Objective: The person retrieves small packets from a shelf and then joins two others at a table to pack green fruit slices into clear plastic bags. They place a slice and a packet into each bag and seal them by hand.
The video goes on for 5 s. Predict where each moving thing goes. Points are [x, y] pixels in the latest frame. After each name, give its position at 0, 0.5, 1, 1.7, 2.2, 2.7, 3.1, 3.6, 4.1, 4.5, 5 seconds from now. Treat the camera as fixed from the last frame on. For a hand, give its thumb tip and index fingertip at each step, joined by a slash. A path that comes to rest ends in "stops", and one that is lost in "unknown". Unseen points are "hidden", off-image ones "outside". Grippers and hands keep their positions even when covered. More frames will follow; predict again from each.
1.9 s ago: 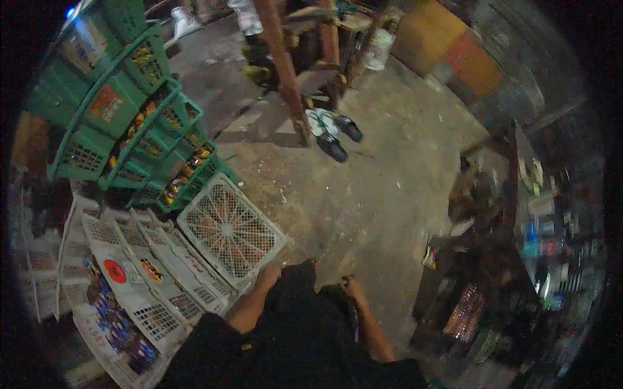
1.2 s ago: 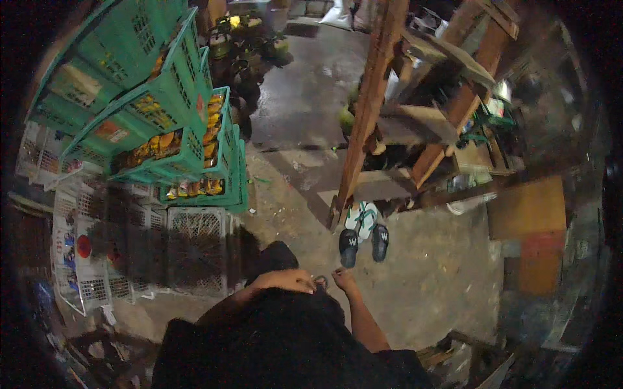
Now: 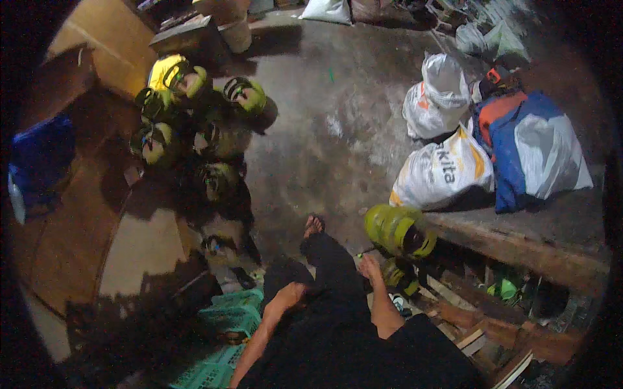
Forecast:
left hand: [303, 303]/[304, 290] [312, 149]/[319, 150] [262, 74]/[259, 71] [268, 52]/[260, 55] [256, 15]/[245, 19] [256, 4]/[251, 10] [252, 6]/[247, 14] [288, 27]/[286, 39] [280, 23]/[278, 32] [266, 13]/[264, 22] [267, 6]/[265, 13]
right hand: [363, 252]/[361, 255] [353, 159]/[359, 164] [350, 81]/[354, 83] [382, 35]/[383, 36] outside outside outside outside outside outside outside

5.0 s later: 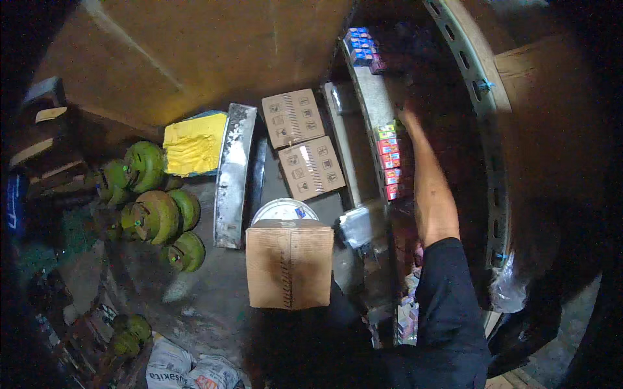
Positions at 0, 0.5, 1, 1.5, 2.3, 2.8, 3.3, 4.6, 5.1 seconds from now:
bundle of pink paper labels: hidden hidden [294, 213] outside outside outside [170, 348] hidden [58, 292]
left hand: [248, 325]/[239, 319] [237, 302]/[231, 295] [223, 287]/[203, 256] outside outside outside outside/[150, 385] [144, 342]/[141, 342] [85, 312]/[85, 313]
right hand: [392, 93]/[397, 88] [393, 99]/[400, 90] [309, 217]/[313, 200] outside outside outside [171, 357]/[175, 344] [101, 293]/[100, 284] [59, 296]/[58, 288]

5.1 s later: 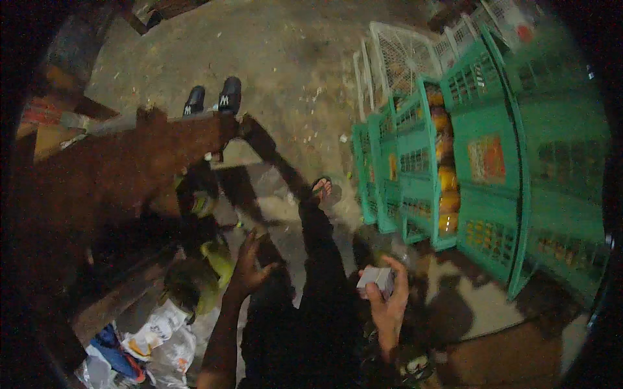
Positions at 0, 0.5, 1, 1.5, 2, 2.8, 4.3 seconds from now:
bundle of pink paper labels: [376, 283] [398, 91] outside outside outside [474, 11] [546, 48]
left hand: [269, 263]/[261, 241] [250, 101]/[249, 106] outside/[288, 11] outside outside outside [491, 47]/[490, 48]
right hand: [366, 283]/[379, 265] [403, 82]/[402, 88] outside outside outside [481, 16]/[478, 14] [548, 49]/[548, 51]

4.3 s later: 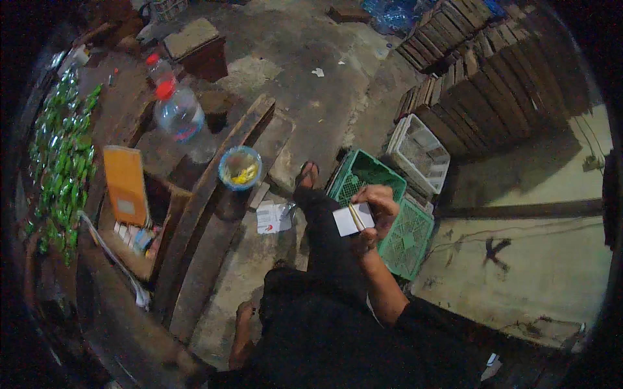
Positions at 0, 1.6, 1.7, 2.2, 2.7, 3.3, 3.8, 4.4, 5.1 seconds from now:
bundle of pink paper labels: [353, 219] outside outside outside [160, 11] [138, 40] [118, 44] [109, 59] [86, 62]
left hand: [253, 304]/[253, 306] outside outside outside [157, 7]/[161, 15] [134, 34]/[133, 47] [111, 43]/[115, 53] [105, 56]/[107, 60] [103, 63]/[105, 67]
right hand: [368, 227]/[370, 192] outside outside outside [161, 3]/[155, 5] [140, 32]/[137, 37] [119, 36]/[112, 41] [110, 51]/[108, 55] [84, 61]/[85, 62]

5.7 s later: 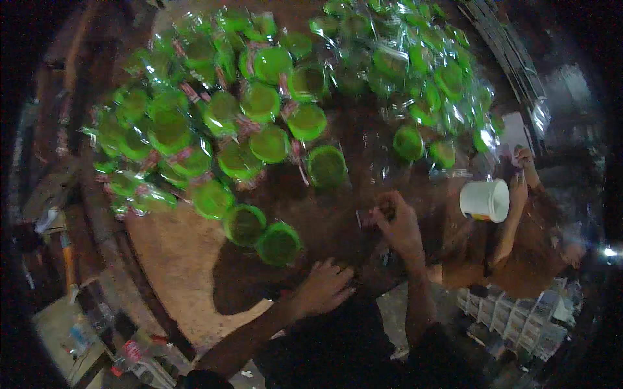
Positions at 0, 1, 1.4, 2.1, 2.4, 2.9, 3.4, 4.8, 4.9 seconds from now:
bundle of pink paper labels: [369, 218] [344, 264] [345, 270] stops
black and orange stapler: hidden [272, 292] [272, 292] [272, 292] [272, 292] [272, 292] [301, 235] outside [349, 373]
bagged green slice: hidden [159, 186] [159, 186] [162, 200] [172, 230] [172, 230] [172, 230] [283, 348] [297, 346]
bagged green slice: [279, 245] [268, 192] [246, 137] [239, 122] [239, 122] [239, 122] [239, 122] hidden hidden
left hand: [350, 292]/[349, 271] [282, 197]/[242, 163] [259, 147]/[221, 114] [223, 183]/[191, 153] [214, 258]/[196, 246] [205, 249]/[191, 244] [208, 255]/[194, 245] [293, 342]/[265, 321] [286, 343]/[270, 326]
right hand: [375, 212]/[381, 204] [353, 277]/[365, 260] [339, 286]/[352, 266] [346, 288]/[359, 273] [365, 261]/[372, 246] [261, 233]/[265, 203] [298, 227]/[301, 207] [308, 382]/[311, 375] [317, 366]/[322, 357]

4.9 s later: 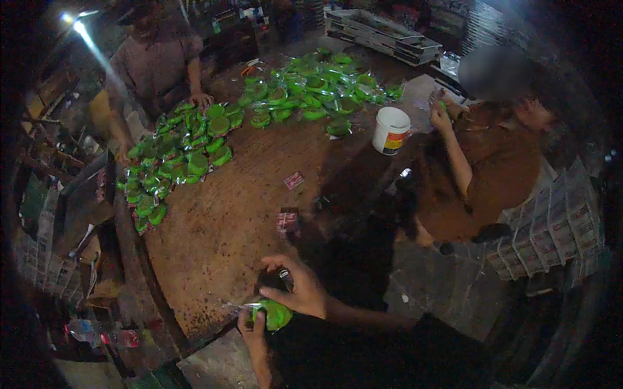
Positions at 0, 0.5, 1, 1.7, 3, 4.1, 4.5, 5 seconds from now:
black and orange stapler: [283, 278] [287, 288] [280, 301] [283, 300] [280, 308] [280, 311] [286, 301] [284, 304]
bagged green slice: [272, 314] [276, 317] [276, 329] hidden hidden hidden [282, 323] hidden
left hand: [260, 311]/[249, 304] [243, 313]/[245, 305] [245, 312]/[243, 303] [255, 311]/[241, 309] [263, 318]/[254, 309] [253, 328]/[250, 318] [261, 315]/[257, 313] [257, 316]/[250, 314]
right hand: [261, 289]/[264, 277] [270, 292]/[276, 285] [266, 311]/[264, 304] [270, 306]/[269, 295] [265, 316]/[261, 308] [266, 320]/[266, 316] [268, 309]/[271, 306] [271, 312]/[270, 307]

